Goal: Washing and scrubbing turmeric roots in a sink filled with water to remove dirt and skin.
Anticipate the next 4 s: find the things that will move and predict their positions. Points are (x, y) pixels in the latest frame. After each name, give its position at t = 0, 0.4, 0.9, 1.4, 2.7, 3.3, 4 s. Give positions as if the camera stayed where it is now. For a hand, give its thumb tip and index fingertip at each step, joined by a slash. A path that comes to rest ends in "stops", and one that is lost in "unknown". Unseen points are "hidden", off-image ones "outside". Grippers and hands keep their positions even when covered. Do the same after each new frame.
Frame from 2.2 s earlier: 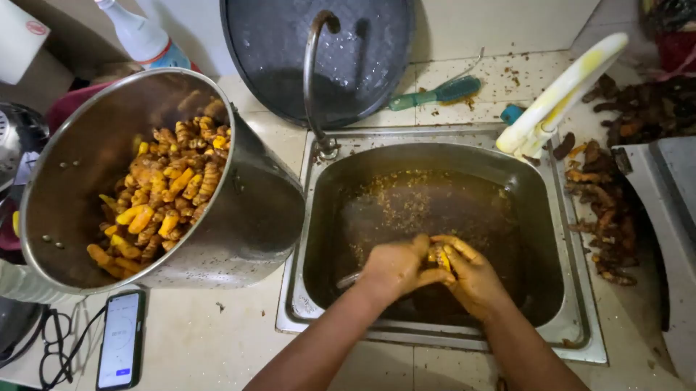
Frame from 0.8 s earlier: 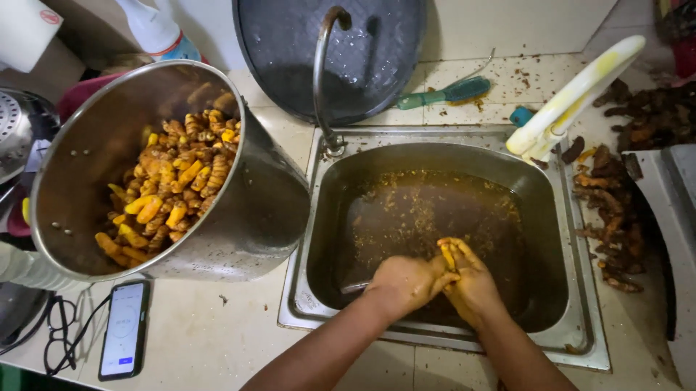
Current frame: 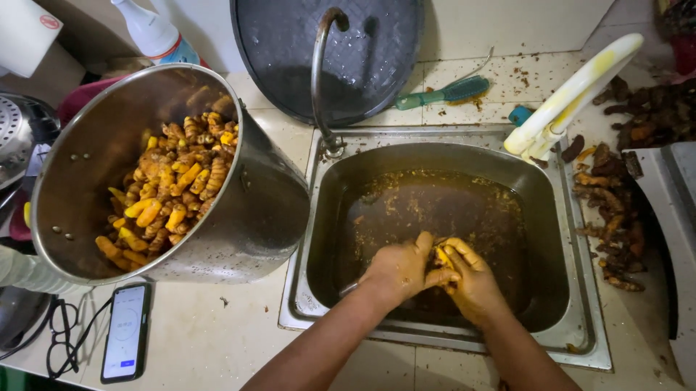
small metal knife: (350, 288) (359, 295) hidden hidden (366, 279) (427, 247) hidden
peeled yellow turmeric root: (443, 256) (449, 258) (451, 255) (455, 251) (454, 251) (445, 249) (448, 227)
left hand: (453, 275)/(422, 252) (458, 272)/(437, 246) (459, 269)/(432, 255) (454, 275)/(426, 251) (466, 276)/(447, 260) (432, 265)/(421, 252) (424, 250)/(430, 225)
right hand: (449, 249)/(443, 243) (453, 250)/(444, 244) (457, 247)/(448, 243) (463, 238)/(449, 229) (463, 247)/(453, 244) (440, 242)/(442, 237) (441, 235)/(448, 205)

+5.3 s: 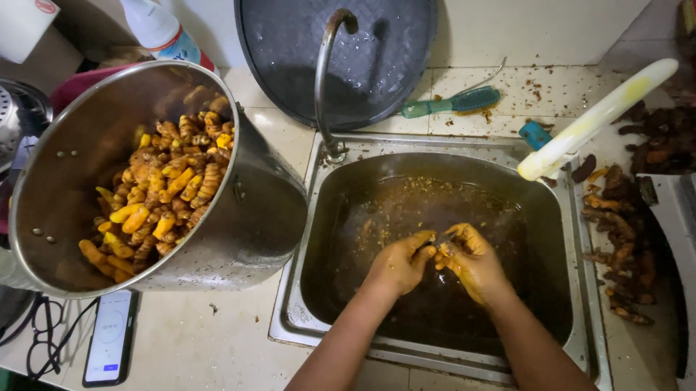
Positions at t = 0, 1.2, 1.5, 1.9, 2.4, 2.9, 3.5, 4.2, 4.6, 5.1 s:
small metal knife: (428, 243) (428, 246) hidden hidden hidden (423, 245) (396, 240) (370, 234) (377, 240) (367, 231)
left hand: (433, 249)/(431, 236) (438, 251)/(437, 229) (439, 249)/(439, 230) (434, 238)/(437, 230) (442, 249)/(444, 232) (431, 253)/(430, 230) (359, 218)/(362, 217) (380, 227)/(379, 224) (388, 241)/(381, 236) (373, 222)/(372, 216)
right hand: (445, 246)/(447, 235) (451, 239)/(448, 234) (449, 240)/(447, 243) (445, 243)/(445, 239) (451, 243)/(451, 235) (454, 239)/(448, 235) (435, 243)/(437, 239) (423, 227)/(406, 237) (438, 235)/(437, 218) (390, 248)/(399, 251)

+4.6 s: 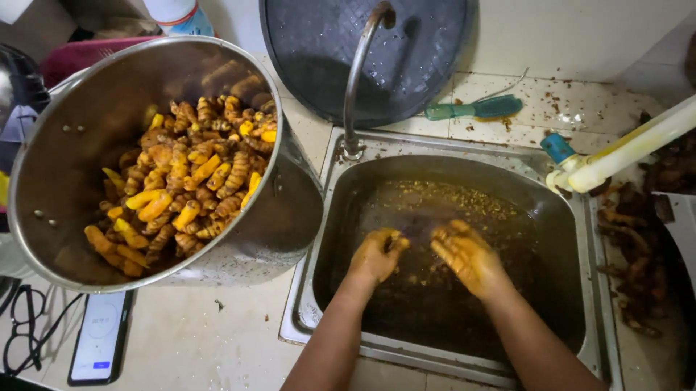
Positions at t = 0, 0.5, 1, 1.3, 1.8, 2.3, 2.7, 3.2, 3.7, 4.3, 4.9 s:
small metal knife: (391, 242) (381, 232) (378, 232) (389, 230) (401, 256) (416, 235) (448, 256) (429, 246) stops
peeled yellow turmeric root: hidden hidden hidden (416, 292) (435, 268) (448, 247) (451, 256) (441, 240) (445, 241) (443, 243) (439, 243)
left hand: (403, 243)/(395, 238) (389, 223)/(387, 217) (387, 224)/(380, 223) (397, 232)/(386, 229) (398, 271)/(391, 271) (420, 238)/(400, 233) (449, 264)/(447, 246) (429, 251)/(433, 238) (433, 251)/(435, 235) (430, 253)/(432, 236) (433, 248)/(432, 234)
right hand: (453, 240)/(452, 223) (397, 250)/(404, 253) (383, 282)/(381, 284) (407, 262)/(394, 286) (440, 261)/(436, 256) (462, 237)/(458, 245) (458, 240)/(449, 244) (453, 245)/(453, 232) (450, 247)/(454, 235) (444, 248)/(453, 239) (448, 248)/(449, 240)

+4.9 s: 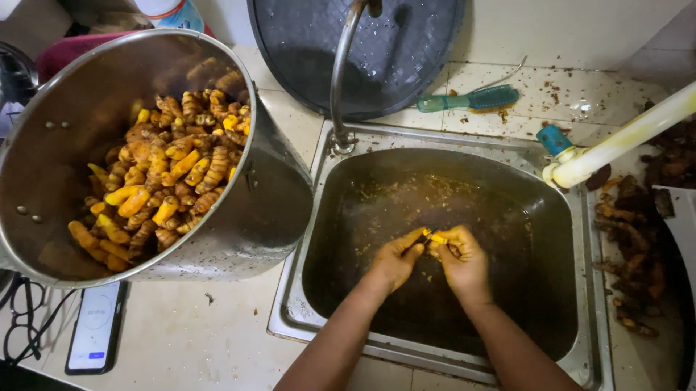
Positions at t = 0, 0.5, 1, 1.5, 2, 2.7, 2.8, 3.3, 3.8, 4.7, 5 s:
small metal knife: (421, 239) (420, 245) (424, 247) (422, 250) (421, 247) (427, 267) (345, 259) (179, 279) (387, 214) (394, 273) (392, 269)
peeled yellow turmeric root: (437, 238) (434, 236) (436, 243) (437, 243) (435, 245) (416, 232) (344, 205) (253, 194) (152, 181) stops
handful of unpeeled turmeric roots: hidden hidden hidden hidden hidden hidden hidden (431, 310) (448, 264) (432, 282) (425, 272)
left hand: (425, 244)/(425, 230) (436, 251)/(429, 232) (430, 251)/(430, 238) (435, 255)/(437, 237) (424, 251)/(429, 241) (405, 271)/(403, 243) (343, 281)/(342, 224) (277, 300)/(199, 219) (393, 227)/(384, 218) (409, 250)/(400, 264) (408, 255)/(409, 265)
right hand: (440, 244)/(442, 235) (438, 243)/(443, 230) (434, 250)/(438, 241) (436, 255)/(438, 242) (434, 253)/(436, 243) (438, 259)/(432, 244) (433, 264)/(434, 247) (417, 279)/(409, 309) (452, 236)/(448, 234) (444, 246)/(424, 270) (433, 260)/(426, 255)

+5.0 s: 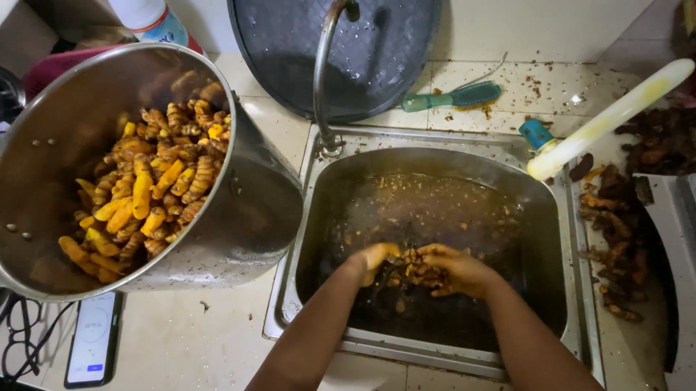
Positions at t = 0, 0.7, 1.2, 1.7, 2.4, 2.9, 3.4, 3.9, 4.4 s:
small metal knife: (387, 268) (399, 241) (409, 220) hidden hidden hidden (413, 229) (407, 242) (405, 227)
handful of unpeeled turmeric roots: (420, 270) (445, 240) (440, 238) (419, 279) (431, 262) (437, 251) (428, 250) stops
left hand: (402, 255)/(403, 264) (387, 270)/(393, 258) (399, 242)/(398, 228) (410, 274)/(398, 270) (383, 247)/(381, 238) (383, 254)/(387, 249) (421, 252)/(405, 245) (425, 267)/(405, 250) (414, 246)/(404, 244)
right hand: (427, 258)/(420, 253) (454, 226)/(436, 222) (454, 226)/(443, 223) (417, 264)/(421, 272) (425, 253)/(422, 249) (431, 251)/(430, 242) (436, 237)/(425, 230) (437, 242)/(425, 229) (429, 243)/(425, 227)

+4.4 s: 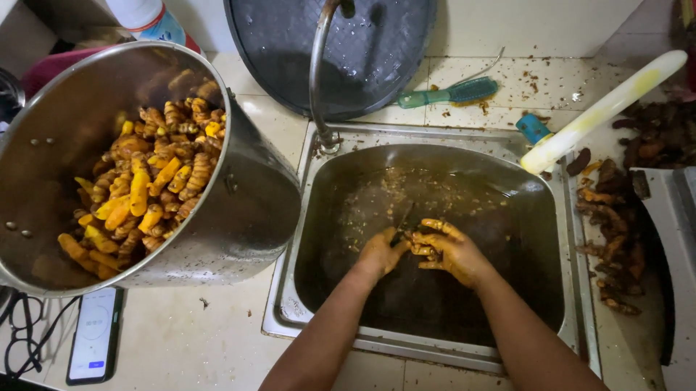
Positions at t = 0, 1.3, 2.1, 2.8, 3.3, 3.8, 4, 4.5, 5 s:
small metal knife: (403, 224) (408, 221) (398, 236) (419, 227) (416, 244) (422, 234) (423, 230) (423, 223) (412, 215)
left hand: (413, 242)/(403, 240) (403, 234)/(397, 234) (413, 232)/(411, 237) (426, 248)/(410, 234) (422, 250)/(412, 247) (422, 249)/(412, 238) (424, 242)/(413, 240) (420, 242)/(411, 232) (415, 233)/(404, 229)

